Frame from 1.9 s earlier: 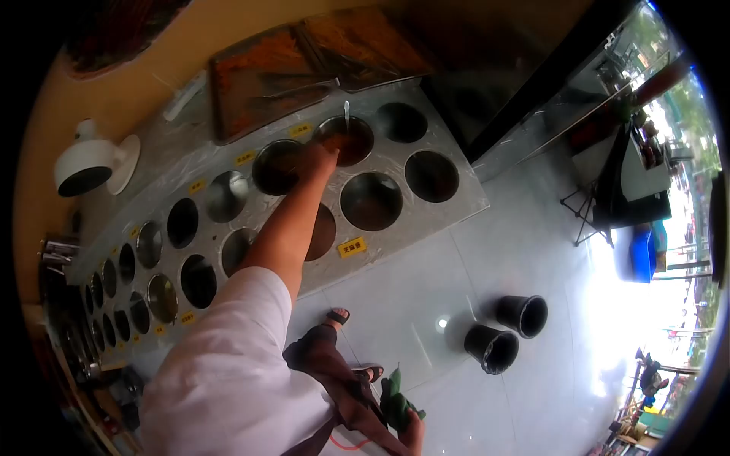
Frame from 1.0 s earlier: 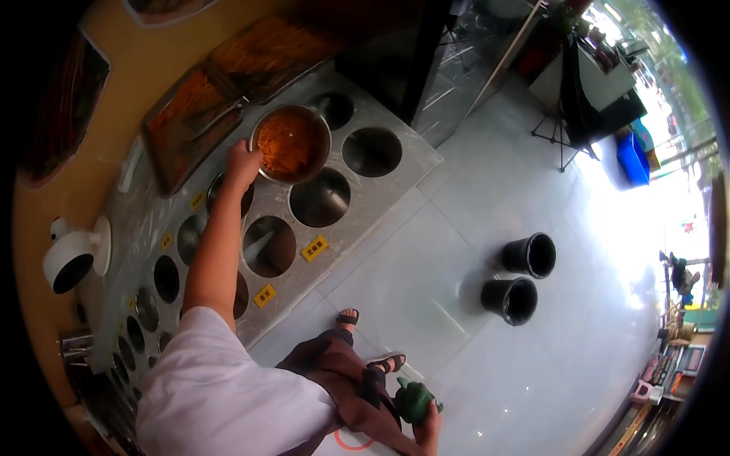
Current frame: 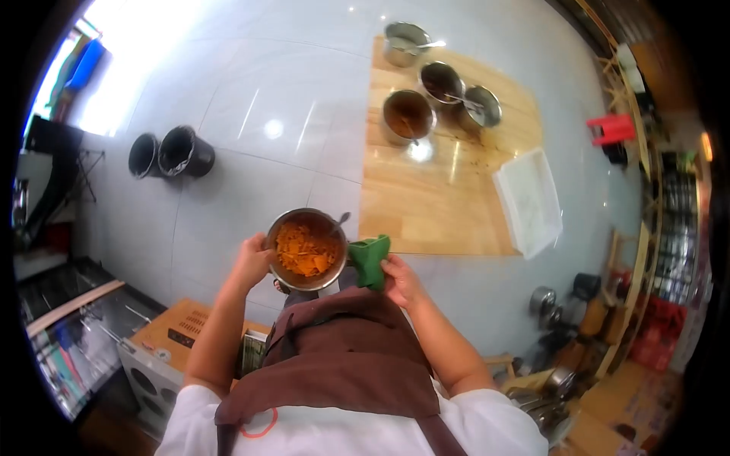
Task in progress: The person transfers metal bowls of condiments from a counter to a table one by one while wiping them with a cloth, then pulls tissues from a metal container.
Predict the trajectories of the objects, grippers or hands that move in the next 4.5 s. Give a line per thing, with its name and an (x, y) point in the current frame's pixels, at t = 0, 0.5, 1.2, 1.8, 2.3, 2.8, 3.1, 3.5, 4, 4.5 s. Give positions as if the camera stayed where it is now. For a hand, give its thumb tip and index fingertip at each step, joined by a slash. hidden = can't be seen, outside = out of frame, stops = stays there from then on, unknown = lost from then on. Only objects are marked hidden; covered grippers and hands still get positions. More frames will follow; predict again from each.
green cloth: (368, 260) (425, 214) (431, 201) (387, 224) (437, 209) (398, 225) (430, 217) (396, 218) (429, 204) (409, 214)
metal bowl of orange strips: (306, 249) (408, 208) (412, 192) (420, 184) (420, 184) (426, 181) (422, 183) (420, 177) (420, 184) (423, 173)
left hand: (270, 251)/(271, 248) (377, 201)/(371, 199) (406, 180)/(407, 174) (394, 178)/(395, 170) (399, 177)/(405, 169) (400, 173)/(401, 167) (406, 173)/(414, 169) (390, 175)/(390, 163) (404, 172)/(414, 163) (396, 164)/(399, 154)
right hand: (383, 261)/(373, 254) (424, 220)/(432, 217) (420, 201)/(428, 206) (409, 211)/(404, 216) (432, 188)/(441, 186) (421, 206)/(425, 209) (431, 194)/(434, 196) (420, 201)/(417, 206) (425, 192)/(428, 193) (423, 194)/(424, 197)

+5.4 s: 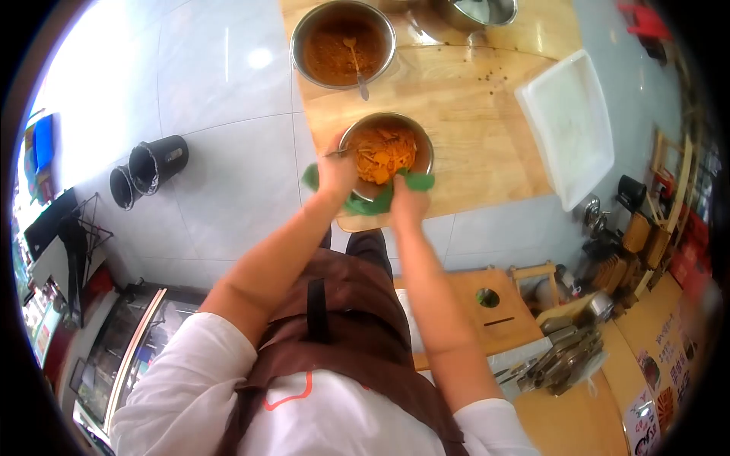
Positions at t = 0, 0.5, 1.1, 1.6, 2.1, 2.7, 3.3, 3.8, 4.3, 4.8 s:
green cloth: (374, 198) (424, 184) (382, 229) (398, 275) (379, 269) (328, 286) (290, 350) (325, 335) (332, 311) (422, 285)
metal bowl of orange strips: (387, 155) (388, 162) (391, 150) (432, 87) (437, 80) stops
metal bowl of soybeans: hidden hidden hidden hidden hidden (280, 424) (284, 410) (286, 402) (267, 414) (210, 372)
left hand: (351, 147)/(353, 131) (359, 139)/(361, 114) (353, 143)/(353, 133) (413, 119)/(410, 112) (259, 282)/(258, 275) (268, 409)/(267, 410) (296, 408)/(302, 409) (294, 406)/(296, 402) (280, 417)/(279, 413) (222, 386)/(214, 380)
right hand: (397, 174)/(401, 176) (408, 173)/(411, 175) (386, 216)/(381, 213) (399, 267)/(397, 261) (384, 267)/(380, 257) (343, 298)/(337, 281) (294, 359)/(288, 345) (324, 338)/(332, 326) (336, 314)/(346, 299) (440, 281)/(430, 268)

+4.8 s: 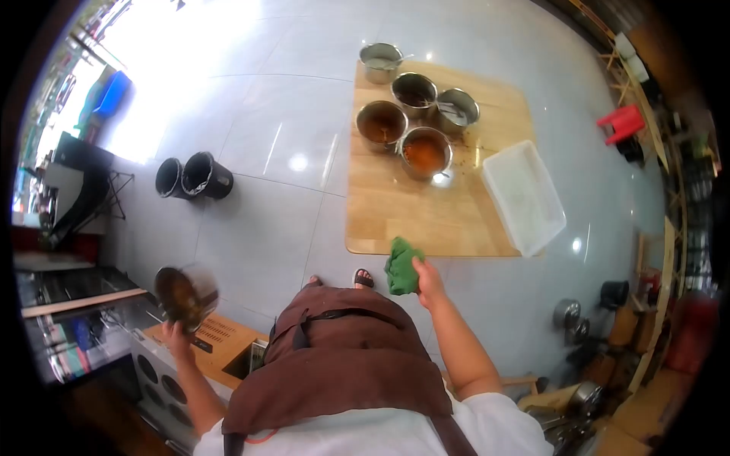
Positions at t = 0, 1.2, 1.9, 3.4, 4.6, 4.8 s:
green cloth: (401, 267) (410, 201) (389, 227) (396, 225) (423, 209) (415, 222)
metal bowl of soybeans: (185, 296) (388, 188) (389, 192) (394, 193) stops
left hand: (182, 322)/(178, 314) (385, 176)/(385, 174) (367, 184)/(363, 180) (373, 191)/(374, 183) (380, 194)/(382, 209) (381, 196)/(383, 209)
right hand: (415, 258)/(408, 256) (409, 181)/(416, 178) (405, 207)/(406, 214) (398, 214)/(395, 216) (433, 200)/(440, 194) (419, 217)/(426, 215)

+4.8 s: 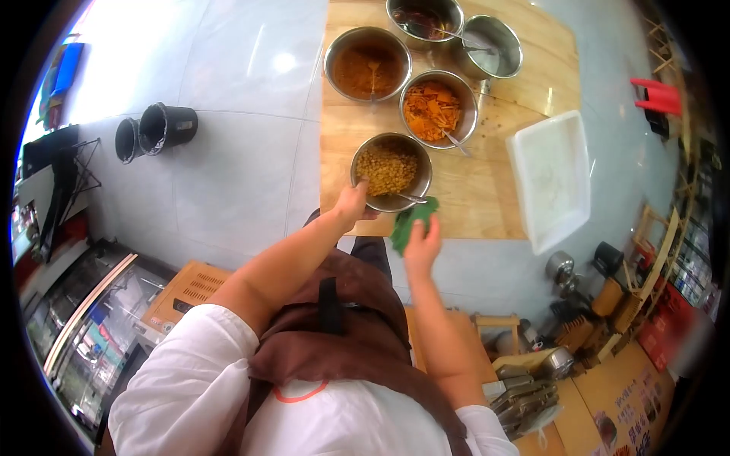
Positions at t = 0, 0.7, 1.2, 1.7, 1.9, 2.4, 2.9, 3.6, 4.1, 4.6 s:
green cloth: (412, 223) (414, 210) (367, 251) (370, 288) (351, 288) (307, 340) (315, 348) (402, 341) (488, 287) (451, 237)
metal bowl of white seasoning: hidden hidden hidden (325, 423) (325, 423) (325, 423) (329, 415) (302, 440) (332, 355) (372, 316)
left hand: (367, 177)/(370, 188) (366, 169)/(370, 184) (366, 175)/(369, 188) (267, 319)/(273, 314) (278, 373)/(277, 370) (355, 431)/(359, 428) (342, 417)/(347, 415) (316, 446)/(318, 442) (330, 387)/(323, 376) (354, 343)/(351, 334)
right hand: (418, 220)/(428, 211) (432, 193)/(424, 176) (382, 242)/(377, 225) (366, 288)/(361, 273) (351, 291)/(347, 277) (309, 344)/(301, 334) (318, 353)/(312, 342) (401, 342)/(401, 329) (485, 277)/(482, 264) (438, 205)/(444, 175)

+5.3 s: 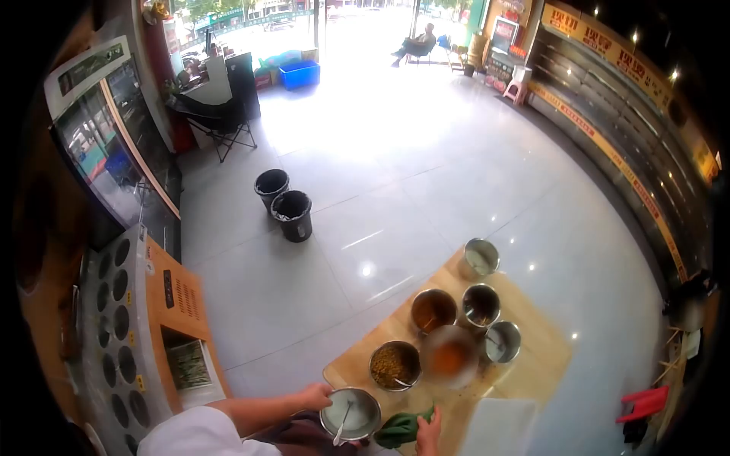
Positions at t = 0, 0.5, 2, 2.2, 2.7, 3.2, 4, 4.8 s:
green cloth: (401, 427) (435, 442) (431, 418) (422, 438) (419, 417) (429, 423) (406, 447) (409, 448)
metal bowl of white seasoning: (350, 415) (396, 423) (409, 421) (412, 421) (396, 430) (405, 428) stops
left hand: (329, 403)/(329, 400) (387, 406)/(384, 402) (409, 402)/(408, 400) (409, 402)/(410, 398) (408, 412)/(417, 408) stops
right hand: (419, 417)/(431, 406) (449, 452)/(453, 450) (428, 421)/(432, 421) (415, 433)/(416, 435) (419, 422)/(422, 416) (420, 429)/(429, 424) (408, 441)/(409, 442) (410, 443)/(410, 446)

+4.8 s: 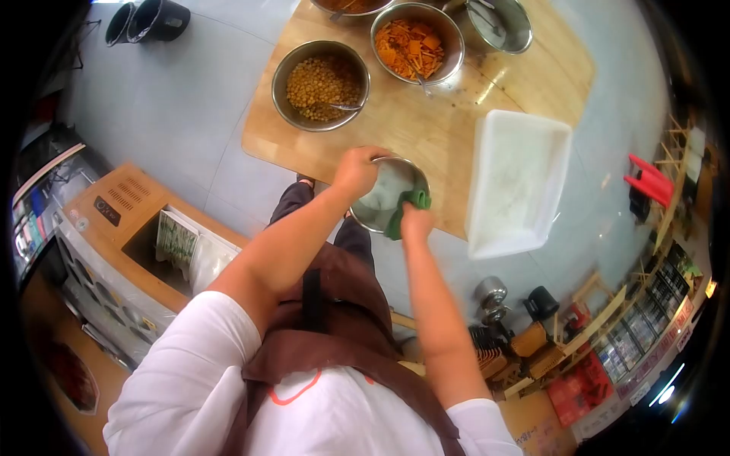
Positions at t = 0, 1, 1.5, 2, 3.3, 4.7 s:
green cloth: (406, 210) (391, 214) (397, 196) (382, 180) (361, 244) (352, 322)
metal bowl of white seasoning: (389, 194) (396, 186) (391, 157) (401, 129) (401, 112) (401, 112)
metal bowl of yellow sauce: hidden hidden hidden hidden (207, 386) (207, 357)
left hand: (378, 164)/(387, 153) (365, 168)/(368, 158) (356, 156)/(360, 162) (326, 122)/(333, 120) (253, 304)/(247, 294) (216, 372)/(214, 368)
right hand: (405, 201)/(408, 205) (395, 205)/(396, 205) (397, 187)/(396, 190) (401, 158)/(396, 160) (362, 248)/(363, 240) (360, 330)/(367, 318)

